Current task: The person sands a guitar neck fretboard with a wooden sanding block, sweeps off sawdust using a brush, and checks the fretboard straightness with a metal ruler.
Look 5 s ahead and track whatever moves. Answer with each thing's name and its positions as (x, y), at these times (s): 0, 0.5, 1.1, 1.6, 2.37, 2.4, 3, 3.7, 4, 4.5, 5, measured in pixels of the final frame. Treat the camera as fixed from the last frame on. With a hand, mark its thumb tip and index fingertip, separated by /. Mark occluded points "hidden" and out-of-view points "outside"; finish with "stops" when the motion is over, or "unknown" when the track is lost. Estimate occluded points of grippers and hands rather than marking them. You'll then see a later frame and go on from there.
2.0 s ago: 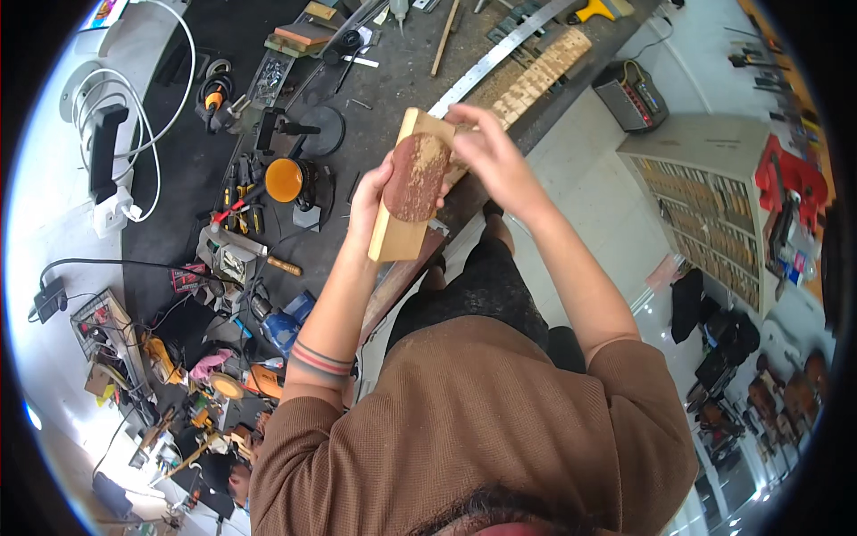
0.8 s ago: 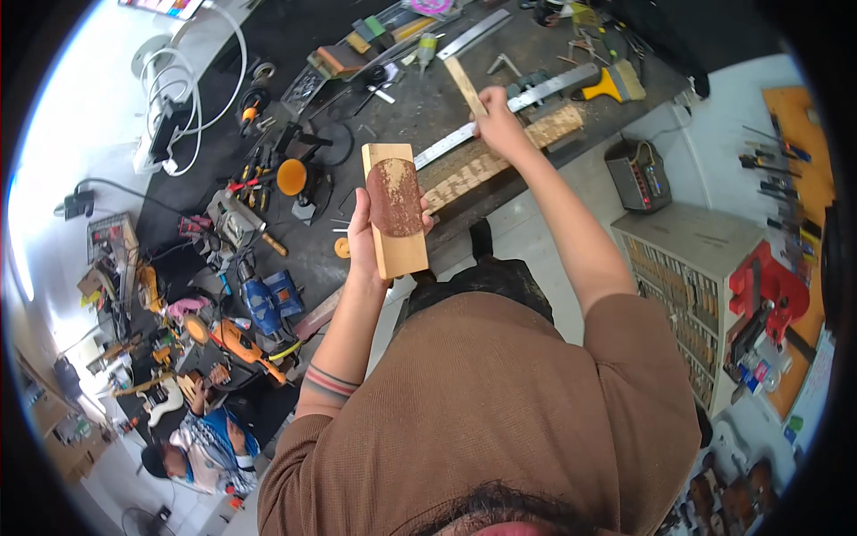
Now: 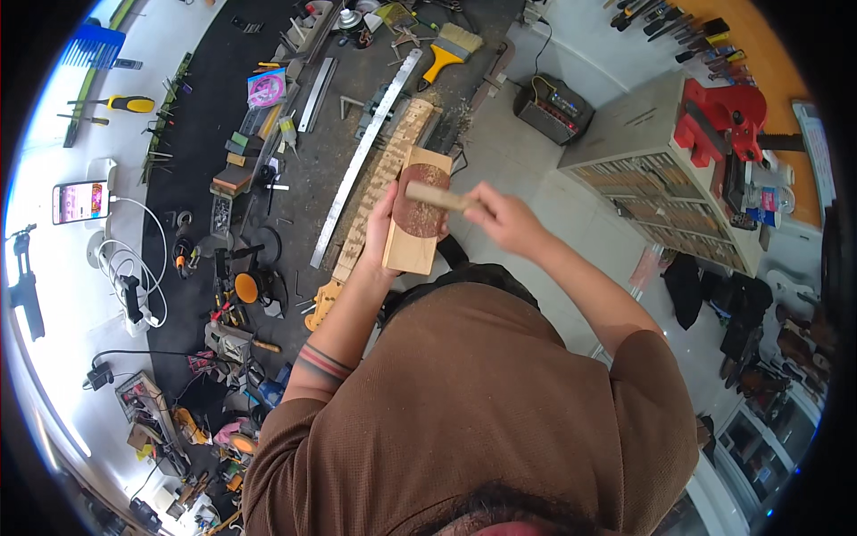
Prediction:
wooden sanding block: (418, 212) (407, 206) (366, 238) (336, 266) (344, 249) (340, 261) (343, 254) (350, 237) stops
narrow wooden-handled brush: (445, 200) (437, 191) (415, 141) (286, 169) hidden hidden hidden hidden hidden hidden hidden
left hand: (390, 177)/(431, 175) (374, 175)/(418, 169) (337, 213)/(380, 206) (355, 275)/(337, 252) (358, 261)/(354, 244) (354, 275)/(351, 256) (351, 263)/(350, 248) (357, 251)/(356, 236) (364, 221)/(361, 209) (362, 232)/(360, 217) (360, 248)/(359, 234)
right hand: (468, 211)/(472, 201) (458, 213)/(460, 203) (433, 147)/(438, 138) (326, 166)/(307, 158) (336, 259)/(331, 245) (333, 272)/(329, 259) (335, 262)/(327, 250) (341, 247)/(338, 238) (351, 213)/(349, 202) (348, 228)/(345, 217) (344, 244)/(340, 232)

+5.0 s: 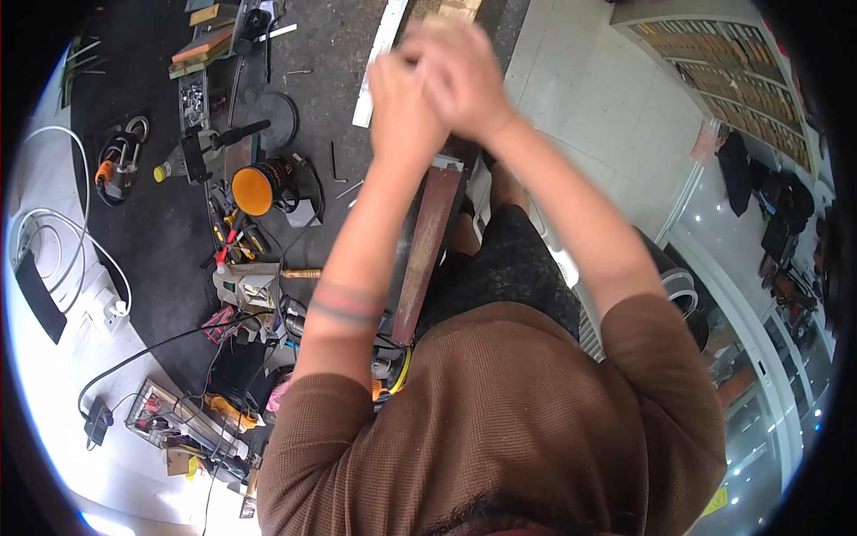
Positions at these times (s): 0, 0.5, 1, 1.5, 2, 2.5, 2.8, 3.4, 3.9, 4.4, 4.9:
wooden sanding block: (426, 60) (422, 98) (418, 101) (419, 67) (421, 67) (423, 67) (425, 67) (429, 60) (433, 55) outside outside
left hand: (441, 77)/(436, 56) (441, 108)/(434, 83) (437, 110)/(429, 86) (433, 90)/(428, 74) (438, 48)/(432, 33) (449, 23)/(437, 8) (438, 85)/(434, 65) (452, 26)/(442, 11) (444, 73)/(433, 53) outside outside
right hand: (420, 66)/(408, 50) (416, 110)/(400, 94) (411, 117)/(400, 95) (413, 79)/(399, 63) (422, 28)/(415, 16) (427, 22)/(423, 11) (415, 74)/(412, 62) (434, 17)/(430, 7) (423, 63)/(414, 50) outside outside

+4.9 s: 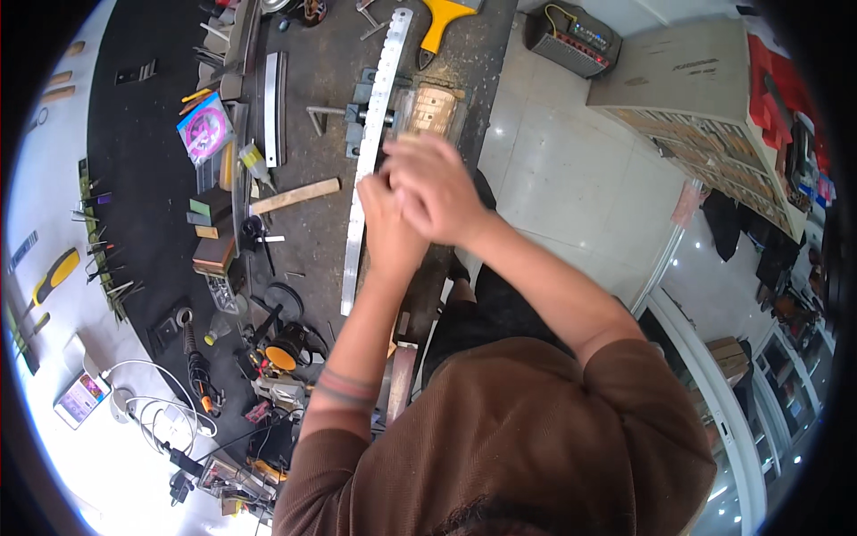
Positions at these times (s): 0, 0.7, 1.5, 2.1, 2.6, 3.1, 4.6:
wooden sanding block: (410, 166) (412, 145) (414, 121) hidden hidden hidden (420, 158)
left hand: (427, 171)/(424, 151) (444, 68)/(433, 54) (431, 145)/(424, 124) (435, 79)/(425, 63) (440, 71)/(429, 58) (433, 88)/(423, 75) (437, 174)/(432, 145)
right hand: (404, 175)/(399, 165) (437, 53)/(428, 48) (408, 136)/(405, 133) (421, 69)/(421, 67) (427, 66)/(422, 61) (421, 75)/(416, 70) (413, 174)/(408, 167)

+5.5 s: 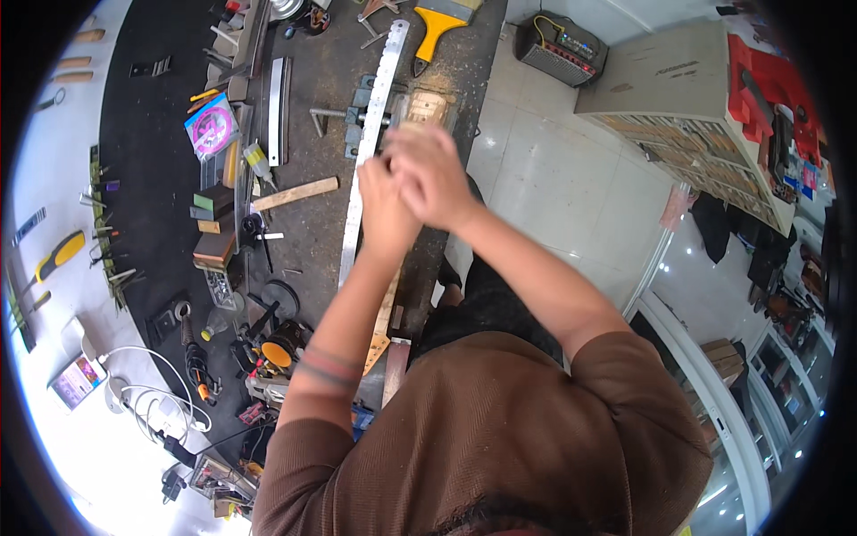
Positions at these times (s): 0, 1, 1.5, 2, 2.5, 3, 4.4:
wooden sanding block: (406, 155) (411, 156) (410, 124) (399, 223) (391, 309) (472, 363) (560, 402)
yellow-handled paintbrush: (441, 19) (441, 19) (441, 19) (441, 19) (440, 9) (406, 70) (379, 360)
left hand: (420, 174)/(413, 150) (423, 170)/(415, 144) (421, 143)/(413, 128) (427, 109)/(417, 90) (416, 317)/(386, 289) (485, 355)/(454, 352) (559, 392)/(543, 404)
right hand: (403, 169)/(398, 165) (407, 160)/(402, 154) (404, 134)/(399, 132) (408, 96)/(405, 94) (439, 26)/(416, 24) (384, 69)/(388, 52) (357, 350)/(357, 331)

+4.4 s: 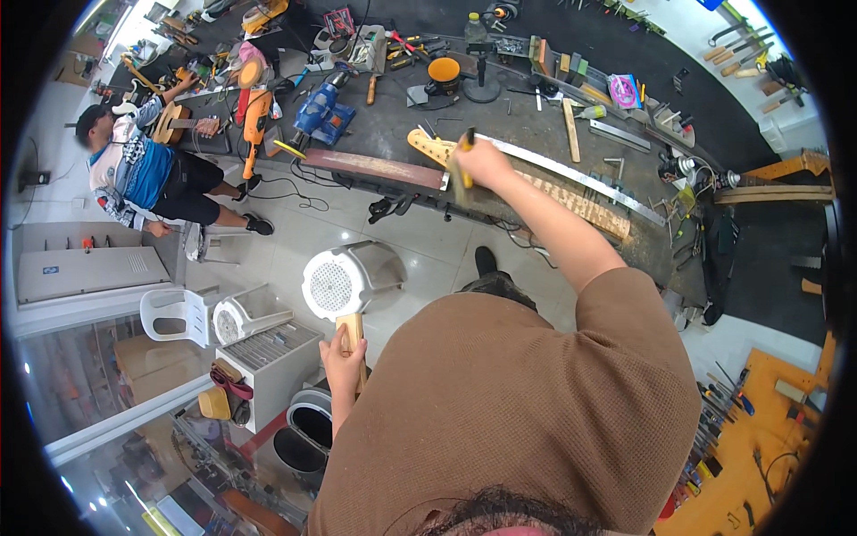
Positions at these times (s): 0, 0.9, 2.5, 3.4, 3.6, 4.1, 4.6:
wooden sanding block: (349, 343) (350, 317) (600, 195) (621, 227) (614, 223) (622, 225) (518, 141)
yellow-handled paintbrush: (463, 163) (635, 235) (669, 248) (671, 237) stops
left hand: (364, 339)/(343, 324) (364, 319)/(347, 300) (615, 198)/(616, 194) (606, 233)/(616, 229) (597, 232)/(609, 230) (609, 236)/(620, 234) (520, 156)/(535, 135)
right hand: (457, 146)/(464, 149) (642, 220)/(639, 218) (646, 253)/(650, 245) (619, 223)/(631, 213) (610, 215)/(622, 210) (618, 221)/(628, 215) (607, 237)/(617, 215)

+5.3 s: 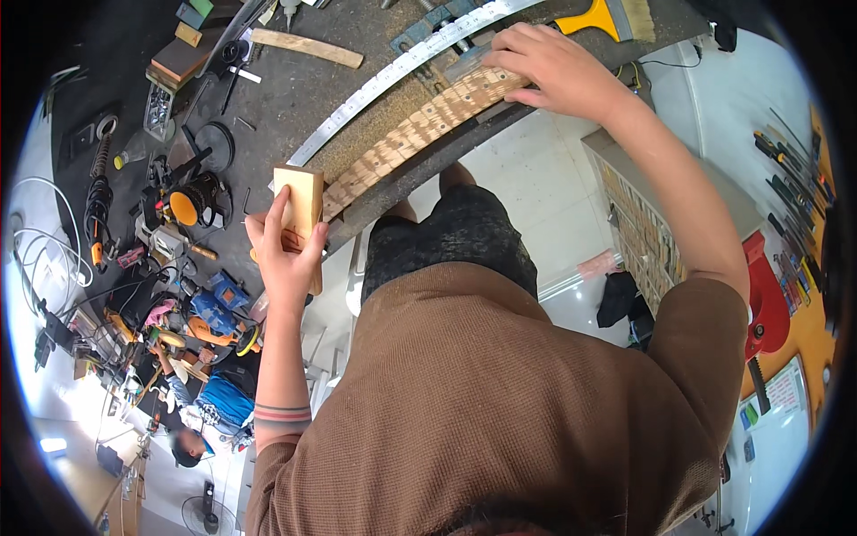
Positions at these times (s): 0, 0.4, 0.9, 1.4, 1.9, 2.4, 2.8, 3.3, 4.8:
wooden sanding block: (297, 221) (419, 113) (462, 98) (462, 98) (448, 105) (440, 106) (459, 96) (445, 110) (450, 104)
left hand: (320, 222)/(286, 186) (438, 136)/(431, 82) (454, 122)/(468, 92) (460, 126)/(468, 100) (448, 126)/(453, 102) (441, 132)/(444, 106) (451, 124)/(457, 101) (441, 140)/(451, 113) (442, 136)/(452, 107)
right hand: (514, 88)/(493, 58) (580, 59)/(575, 41) (425, 139)/(451, 90) (426, 132)/(445, 95) (425, 125)/(442, 95) (404, 142)/(417, 108) (425, 127)/(438, 96) (410, 146)/(423, 115) (416, 140)/(430, 108)

